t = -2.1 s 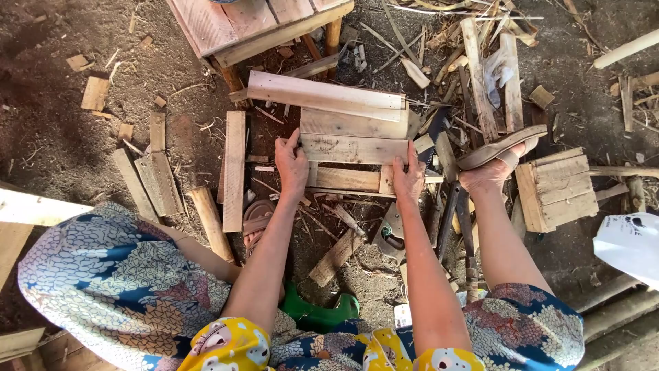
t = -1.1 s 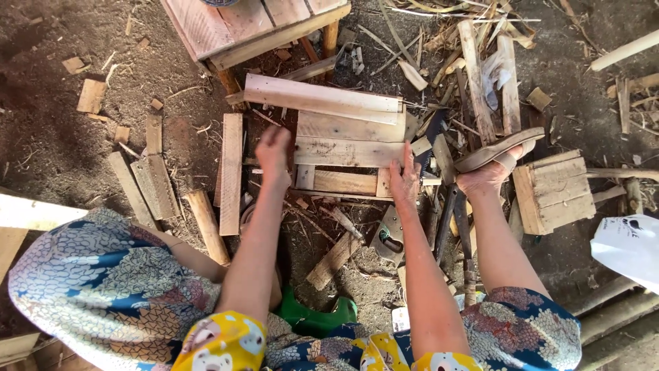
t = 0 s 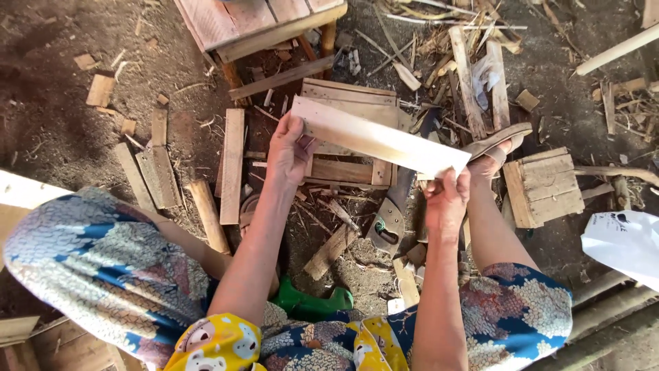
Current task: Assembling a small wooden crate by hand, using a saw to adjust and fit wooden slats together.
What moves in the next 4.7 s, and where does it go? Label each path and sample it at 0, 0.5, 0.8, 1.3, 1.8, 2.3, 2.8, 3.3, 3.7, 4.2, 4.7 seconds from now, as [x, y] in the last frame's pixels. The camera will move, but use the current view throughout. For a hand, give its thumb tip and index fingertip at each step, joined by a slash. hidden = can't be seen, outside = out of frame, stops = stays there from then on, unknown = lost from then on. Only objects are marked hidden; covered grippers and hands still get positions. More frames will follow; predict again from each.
long pale wooden slat: [379, 140] [362, 176] [357, 178] [358, 172] [359, 171] [360, 170] [357, 169] [357, 169] [355, 168] [362, 169] [362, 169]
left hand: [296, 118]/[295, 110] [278, 159]/[272, 147] [284, 172]/[282, 158] [285, 166]/[283, 154] [284, 164]/[283, 152] [285, 162]/[283, 150] [284, 161]/[281, 148] [284, 159]/[282, 145] [284, 160]/[282, 148] [262, 180]/[274, 173] [263, 178]/[273, 179]
right hand: [454, 170]/[457, 163] [444, 182]/[438, 174] [425, 185]/[430, 173] [427, 174]/[431, 163] [426, 170]/[432, 162] [418, 174]/[430, 163] [420, 173]/[430, 162] [420, 173]/[429, 162] [434, 196]/[433, 195] [403, 226]/[409, 222] [369, 241]/[384, 232]

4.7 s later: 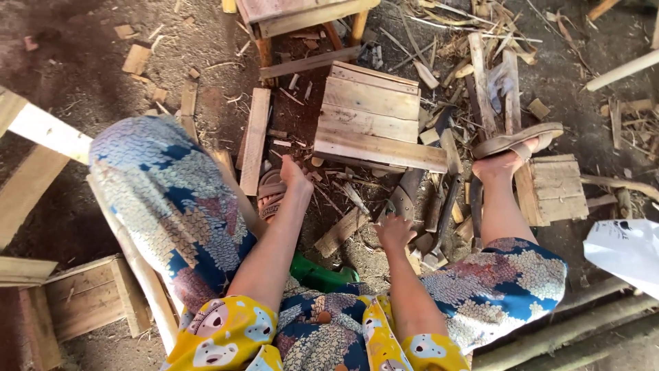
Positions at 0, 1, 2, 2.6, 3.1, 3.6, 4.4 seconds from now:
hand saw with wooden handle: [412, 178] [425, 187] [416, 144] [412, 147] [412, 149] [412, 136] [412, 138]
left hand: [284, 152]/[292, 156] [353, 140]/[352, 126] [400, 129]/[407, 99] [405, 130]/[410, 98] [405, 129]/[410, 94] [401, 132]/[400, 112] [404, 132]/[401, 116]
right hand: [375, 226]/[391, 219] [414, 209]/[412, 214] [410, 204]/[402, 215] [406, 207]/[398, 220] [410, 213]/[398, 224] [415, 193]/[397, 206] [413, 198]/[401, 209]

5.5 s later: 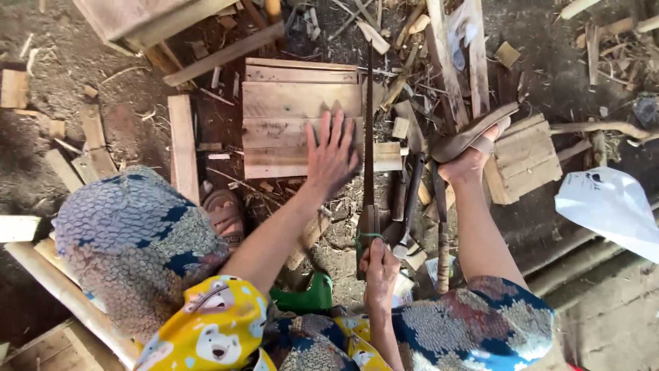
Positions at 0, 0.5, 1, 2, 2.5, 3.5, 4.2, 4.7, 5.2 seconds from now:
hand saw with wooden handle: [369, 170] [368, 183] [366, 155] [372, 211] [376, 200] [372, 190] [369, 187] stops
right hand: [377, 241]/[364, 262] [384, 254]/[370, 274] [381, 227]/[370, 246] [392, 289]/[378, 314] [395, 273]/[382, 297] [387, 292]/[375, 276] [381, 278]/[369, 273] [384, 272]/[370, 279] [384, 257]/[374, 277]

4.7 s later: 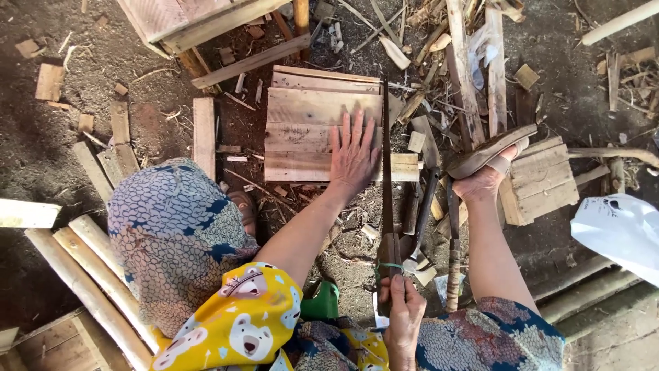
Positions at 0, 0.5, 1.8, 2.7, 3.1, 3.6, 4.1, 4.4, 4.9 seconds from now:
hand saw with wooden handle: [387, 196] [387, 192] [389, 180] [388, 221] [383, 223] [385, 210] [388, 166] [385, 213] [388, 164]
right hand: [397, 279]/[382, 286] [397, 265]/[386, 284] [402, 254]/[390, 270] [404, 301]/[387, 324] [497, 143]/[471, 135] [527, 133]/[478, 120] [524, 137]/[482, 131] [520, 148]/[478, 137] [499, 142]/[474, 139]

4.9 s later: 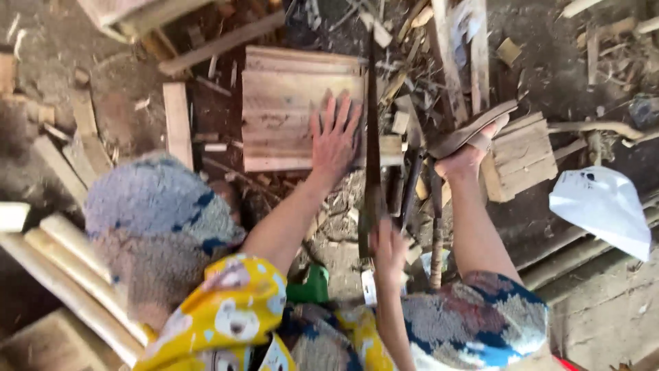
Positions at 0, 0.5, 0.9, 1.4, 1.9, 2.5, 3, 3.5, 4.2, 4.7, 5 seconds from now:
hand saw with wooden handle: [373, 149] [373, 151] [375, 146] [371, 198] [377, 198] [380, 155] [380, 207] [383, 214] [378, 198] [375, 167] [377, 166]
left hand: [351, 128]/[359, 106] [349, 132]/[359, 111] [349, 132]/[361, 108] [355, 134]/[356, 107] [355, 127]/[363, 99] [355, 132]/[364, 104] [348, 136]/[360, 109] [348, 145]/[361, 109] [354, 141]/[359, 109] [351, 137]/[358, 108] [361, 136]/[353, 110]
right hand: [482, 125]/[458, 122] [495, 118]/[458, 112] [501, 122]/[463, 117] [505, 109]/[461, 99] [506, 115]/[465, 102] [503, 117]/[460, 102] [501, 117]/[455, 108] [498, 117]/[458, 105] [399, 274]/[387, 295] [381, 236]/[376, 250] [388, 255]/[384, 238]

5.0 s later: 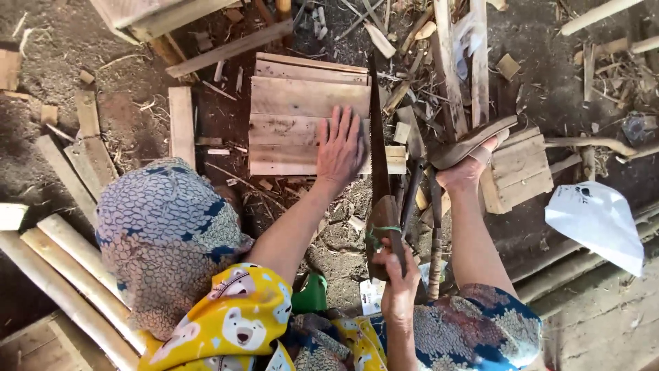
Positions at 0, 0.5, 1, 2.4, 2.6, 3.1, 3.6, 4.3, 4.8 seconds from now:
hand saw with wooden handle: [379, 168] [377, 166] [377, 165] [379, 218] [386, 218] [379, 220] [381, 215] [375, 182] [379, 153]
left hand: [363, 138]/[356, 113] [360, 138]/[351, 129] [364, 132]/[355, 104] [363, 132]/[357, 102] [364, 133]/[359, 105] [364, 131]/[358, 100] [367, 127]/[361, 97] [346, 131]/[361, 101] [349, 136]/[368, 110]
right hand: [389, 256]/[385, 239] [390, 245]/[377, 242] [391, 242]/[378, 249] [400, 326]/[382, 307] [409, 318]/[395, 307] [392, 318]/[380, 319] [401, 311]/[387, 311] [386, 258]/[372, 272] [393, 236]/[381, 258]

